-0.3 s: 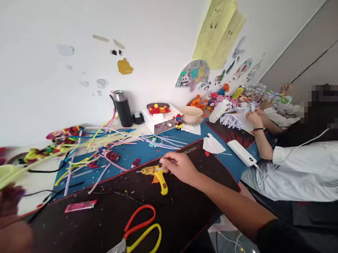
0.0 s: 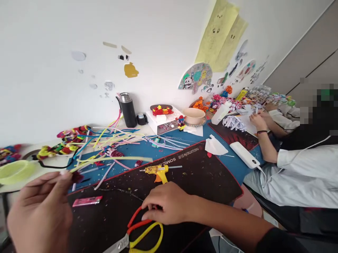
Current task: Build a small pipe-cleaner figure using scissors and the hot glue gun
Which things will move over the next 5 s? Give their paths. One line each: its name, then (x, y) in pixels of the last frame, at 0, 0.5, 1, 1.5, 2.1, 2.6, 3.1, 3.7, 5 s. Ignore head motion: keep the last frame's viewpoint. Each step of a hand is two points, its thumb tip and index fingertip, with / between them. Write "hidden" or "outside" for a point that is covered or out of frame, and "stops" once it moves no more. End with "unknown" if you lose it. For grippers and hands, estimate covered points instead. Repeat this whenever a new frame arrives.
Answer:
red and yellow handled scissors: (130, 240) (128, 237) (134, 220) (143, 205) (152, 190) (147, 193) (144, 193) (140, 194) (138, 194)
maroon pipe-cleaner figure piece with yellow band: (73, 177) (98, 174) (101, 172) (105, 173) (110, 172) (110, 173) (115, 180) (121, 184) (120, 187)
pale yellow pipe cleaner: (112, 158) (130, 163) (139, 159) (144, 159) (135, 149) (137, 152) (144, 166) (148, 170) (156, 177)
left hand: (62, 178)/(47, 180) (102, 169)/(85, 168) (101, 169)/(92, 167) (103, 168)/(96, 166) (108, 166)/(101, 161) (106, 167)/(98, 162) (114, 169)/(105, 163) (123, 173)/(111, 166) (122, 175)/(115, 167)
right hand: (141, 217)/(144, 208) (141, 245)/(141, 226) (144, 246)/(136, 217) (151, 217)/(140, 212) (158, 189)/(148, 194) (154, 205)/(135, 197) (131, 213)/(136, 196) (129, 212)/(135, 192) (135, 203)/(137, 195)

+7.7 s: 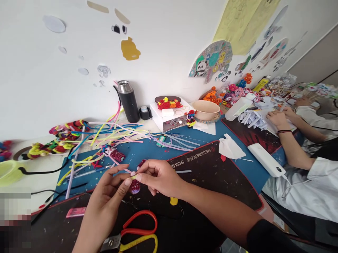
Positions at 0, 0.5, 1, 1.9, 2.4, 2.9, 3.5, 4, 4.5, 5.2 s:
maroon pipe-cleaner figure piece with yellow band: (135, 184) (136, 182) (137, 184) (138, 191) (140, 193) (137, 196) (140, 197) (139, 193) (138, 195) (138, 199)
left hand: (132, 176)/(126, 165) (121, 172)/(125, 170) (133, 176)/(130, 182) (131, 190)/(133, 186) (134, 192)/(135, 189) (137, 191)/(136, 190) (137, 192)/(135, 196) (141, 192)/(139, 190) (140, 193)/(138, 191) (140, 198)/(136, 197)
right hand: (131, 179)/(137, 178) (134, 178)/(141, 176) (137, 179)/(142, 179) (136, 186)/(143, 184) (137, 189)/(144, 186) (135, 191)/(142, 187) (139, 190)/(139, 189) (139, 191)/(140, 187) (140, 192)/(139, 188) (141, 195)/(142, 193)

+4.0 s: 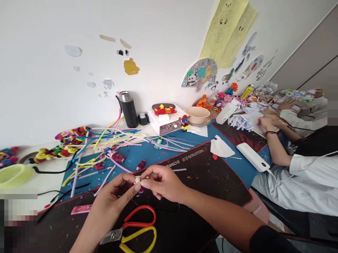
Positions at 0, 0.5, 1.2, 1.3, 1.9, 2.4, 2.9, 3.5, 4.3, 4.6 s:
left hand: (141, 183)/(139, 184) (141, 184)/(138, 184) (140, 187)/(137, 189) (140, 187)/(137, 189) (138, 186)/(135, 187) (137, 185)/(134, 183) (139, 186)/(136, 182) (132, 178)/(134, 178) (141, 187)/(140, 182) (141, 185)/(141, 179)
right hand: (139, 182)/(139, 181) (140, 183)/(139, 182) (141, 183)/(141, 186) (142, 183)/(142, 185) (142, 179)/(146, 183) (147, 176)/(153, 185) (139, 189)/(143, 184) (138, 188)/(144, 184) (137, 189)/(143, 184) (139, 186)/(144, 184)

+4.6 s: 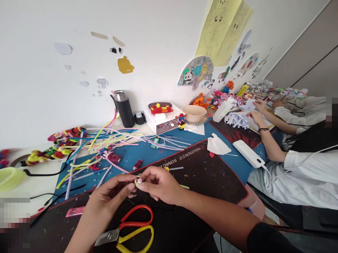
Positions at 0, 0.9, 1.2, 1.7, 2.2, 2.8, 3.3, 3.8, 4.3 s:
left hand: (137, 185)/(137, 179) (135, 180)/(134, 181) (136, 180)/(134, 182) (139, 183)/(136, 188) (141, 184)/(136, 190) (133, 180)/(134, 182) (136, 183)/(134, 189) (138, 184)/(134, 190) (139, 187)/(134, 185)
right hand: (135, 186)/(140, 183) (136, 185)/(138, 182) (135, 184)/(139, 183) (135, 186)/(139, 187) (135, 189)/(139, 188) (134, 187)/(139, 185) (133, 189)/(138, 189) (132, 193)/(138, 190) (134, 183)/(138, 183)

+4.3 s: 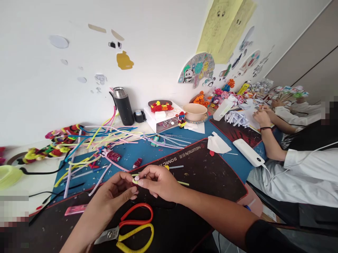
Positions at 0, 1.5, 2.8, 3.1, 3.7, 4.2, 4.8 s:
left hand: (139, 186)/(134, 183) (129, 177)/(132, 163) (129, 173)/(128, 164) (129, 174)/(125, 164) (132, 175)/(128, 165) (132, 175)/(126, 165) (136, 182)/(129, 166)
right hand: (134, 182)/(138, 181) (137, 180)/(140, 185) (133, 181)/(135, 191) (135, 180)/(138, 186) stops

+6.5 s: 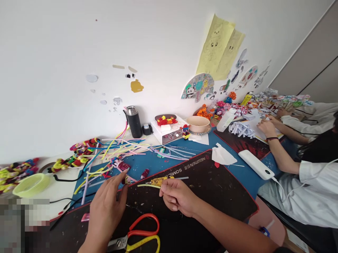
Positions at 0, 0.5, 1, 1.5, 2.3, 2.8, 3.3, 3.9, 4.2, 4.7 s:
maroon pipe-cleaner figure piece with yellow band: (127, 181) (129, 186) (130, 190) (129, 190) (128, 192) (128, 192) (128, 192) (128, 192) (128, 192) hidden
pale yellow pipe cleaner: (157, 186) (165, 187) (163, 186) (166, 187) (139, 211) (175, 222) (161, 205) (161, 204) (163, 203) (168, 205)
small maroon pipe-cleaner piece: (145, 174) (145, 174) (145, 174) (145, 174) (145, 174) (145, 174) (145, 174) (143, 173) (140, 169) (147, 199)
right hand: (160, 186)/(161, 196) (186, 173)/(192, 188) (184, 175)/(190, 189) (181, 181)/(182, 194) (167, 210)/(169, 208) (163, 209)/(163, 206) (162, 206)/(165, 211) (163, 205)/(165, 210) (164, 203)/(166, 209) (162, 199)/(162, 205)

